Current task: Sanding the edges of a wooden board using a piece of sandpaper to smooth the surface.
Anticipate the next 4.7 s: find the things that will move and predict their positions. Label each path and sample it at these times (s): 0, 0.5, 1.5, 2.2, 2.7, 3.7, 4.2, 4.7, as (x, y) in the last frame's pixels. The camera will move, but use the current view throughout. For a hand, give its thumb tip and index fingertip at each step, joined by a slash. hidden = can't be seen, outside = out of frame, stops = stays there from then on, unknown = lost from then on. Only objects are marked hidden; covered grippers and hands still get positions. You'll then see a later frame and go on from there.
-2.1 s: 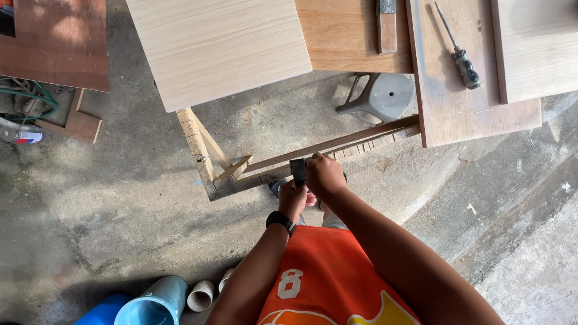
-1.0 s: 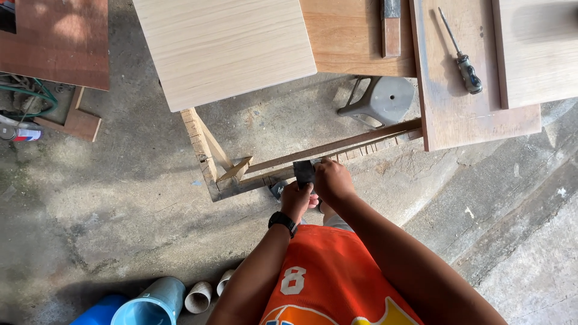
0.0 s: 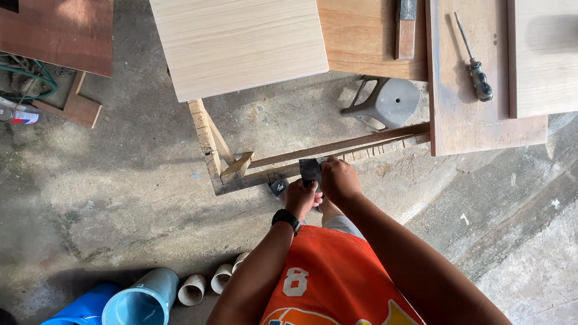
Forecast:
thin dark metal scraper blade: (310, 171) (310, 171) (313, 179) (311, 177) (311, 178) (311, 177) (311, 177) (317, 182)
thin dark metal scraper blade: (323, 162) (325, 162) (326, 168) (323, 165) (326, 167) (326, 167) (326, 167) (353, 161)
right hand: (331, 172)/(326, 176) (334, 174)/(328, 177) (334, 184)/(329, 186) (330, 177)/(325, 180) (331, 183)/(326, 185) (331, 183)/(326, 184) (332, 182)/(326, 183) (348, 160)/(360, 137)

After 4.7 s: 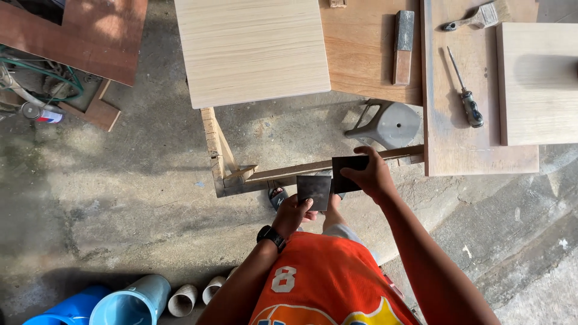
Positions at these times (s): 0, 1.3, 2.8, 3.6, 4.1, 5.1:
thin dark metal scraper blade: (313, 192) (297, 175) (307, 185) (315, 190) (316, 188) (315, 184)
thin dark metal scraper blade: (349, 173) (359, 166) (372, 169) (318, 174) (328, 176) (327, 174)
left hand: (313, 199)/(312, 204) (285, 194)/(285, 173) (291, 173)/(298, 176) (312, 184)/(306, 185) (318, 185)/(321, 192) (319, 187)/(322, 194)
right hand: (343, 172)/(356, 152) (365, 165)/(356, 158) (372, 163)/(375, 163) (337, 196)/(330, 187) (332, 196)/(328, 190) (330, 189)/(329, 194)

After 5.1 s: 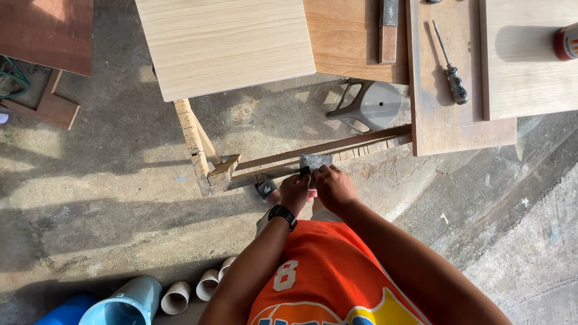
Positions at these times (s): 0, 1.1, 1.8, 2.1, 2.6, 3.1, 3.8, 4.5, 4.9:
thin dark metal scraper blade: (317, 162) (321, 157) (323, 164) (323, 162) (328, 157) stops
left hand: (310, 176)/(312, 183) (311, 180)/(316, 183) (315, 181)/(321, 187) (318, 175)/(323, 182) (324, 180)/(325, 182) (313, 180)/(317, 185) (316, 180)/(316, 187) (318, 177)/(318, 183) (312, 179)/(313, 186)
right hand: (321, 178)/(321, 183) (313, 174)/(309, 169) (318, 175)/(320, 182) (317, 175)/(320, 182) (315, 170)/(315, 176) (316, 173)/(317, 176) (319, 172)/(320, 179) stops

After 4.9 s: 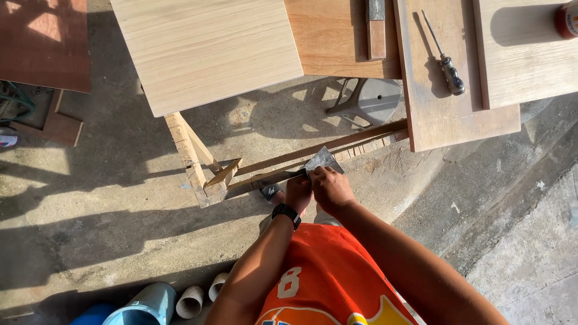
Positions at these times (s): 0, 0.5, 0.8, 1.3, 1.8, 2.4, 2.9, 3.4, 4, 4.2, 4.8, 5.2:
thin dark metal scraper blade: (298, 173) (297, 172) (296, 171) (298, 174) (302, 170) (304, 171) (309, 167) (306, 175) (297, 171) (300, 172) stops
left hand: (310, 181)/(311, 189) (309, 184)/(314, 182) (314, 183)/(316, 181) (317, 182)/(319, 181) (313, 182)/(318, 182) (318, 180)/(319, 180) (316, 176)/(317, 180) (321, 178)/(319, 184) (312, 184)/(317, 186) (310, 184)/(313, 186) (316, 180)/(316, 184) (317, 180)/(317, 183)
right hand: (316, 182)/(318, 185) (308, 172)/(312, 176) (310, 165)/(311, 171) (322, 178)/(322, 183) (317, 168)/(316, 175) (324, 176)/(324, 184) (327, 157)/(326, 166) (324, 186)/(326, 192) (312, 174)/(315, 178) (317, 178)/(318, 181) (323, 181)/(323, 184) (324, 177)/(324, 182)

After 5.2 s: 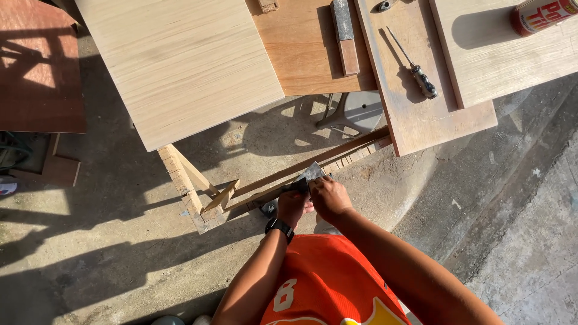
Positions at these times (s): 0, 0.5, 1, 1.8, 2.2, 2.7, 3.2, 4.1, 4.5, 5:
thin dark metal scraper blade: (297, 186) (294, 184) (300, 188) (300, 188) (298, 187) (301, 190) (297, 186) (304, 190) (299, 185) (310, 190)
thin dark metal scraper blade: (313, 172) (304, 165) (312, 175) (314, 175) (313, 172) (313, 179) (311, 173) (315, 178) (316, 176) (322, 157)
right hand: (317, 189)/(317, 194) (309, 174)/(309, 180) (319, 193)/(321, 199) (315, 189)/(317, 193) (311, 182)/(313, 187) (319, 197)/(320, 201) (310, 186)/(312, 189) (321, 193)/(321, 198) (314, 187)/(315, 193) (325, 165)/(327, 167)

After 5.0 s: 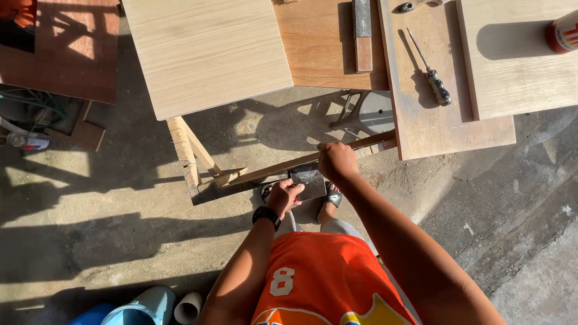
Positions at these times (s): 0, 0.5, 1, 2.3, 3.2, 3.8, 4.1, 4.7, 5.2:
thin dark metal scraper blade: (307, 181) (297, 183) (274, 177) (254, 164) (270, 163) (275, 163) (283, 162) (264, 182) (238, 196)
thin dark metal scraper blade: (322, 148) (318, 151) (296, 159) (298, 169) (323, 150) (329, 154) (311, 173) (315, 146) (276, 162)
left hand: (302, 186)/(300, 192) (286, 190)/(280, 199) (269, 185)/(266, 192) (247, 177)/(257, 167) (259, 173)/(270, 166) (267, 177)/(278, 169) (285, 178)/(287, 167) (250, 192)/(259, 186) (221, 192)/(221, 192)
right hand: (324, 156)/(326, 159) (308, 139)/(325, 136) (292, 156)/(297, 146) (301, 169)/(297, 169) (329, 155)/(327, 153) (333, 162)/(331, 160) (325, 183)/(321, 181) (322, 144)/(323, 144) (274, 154)/(283, 151)

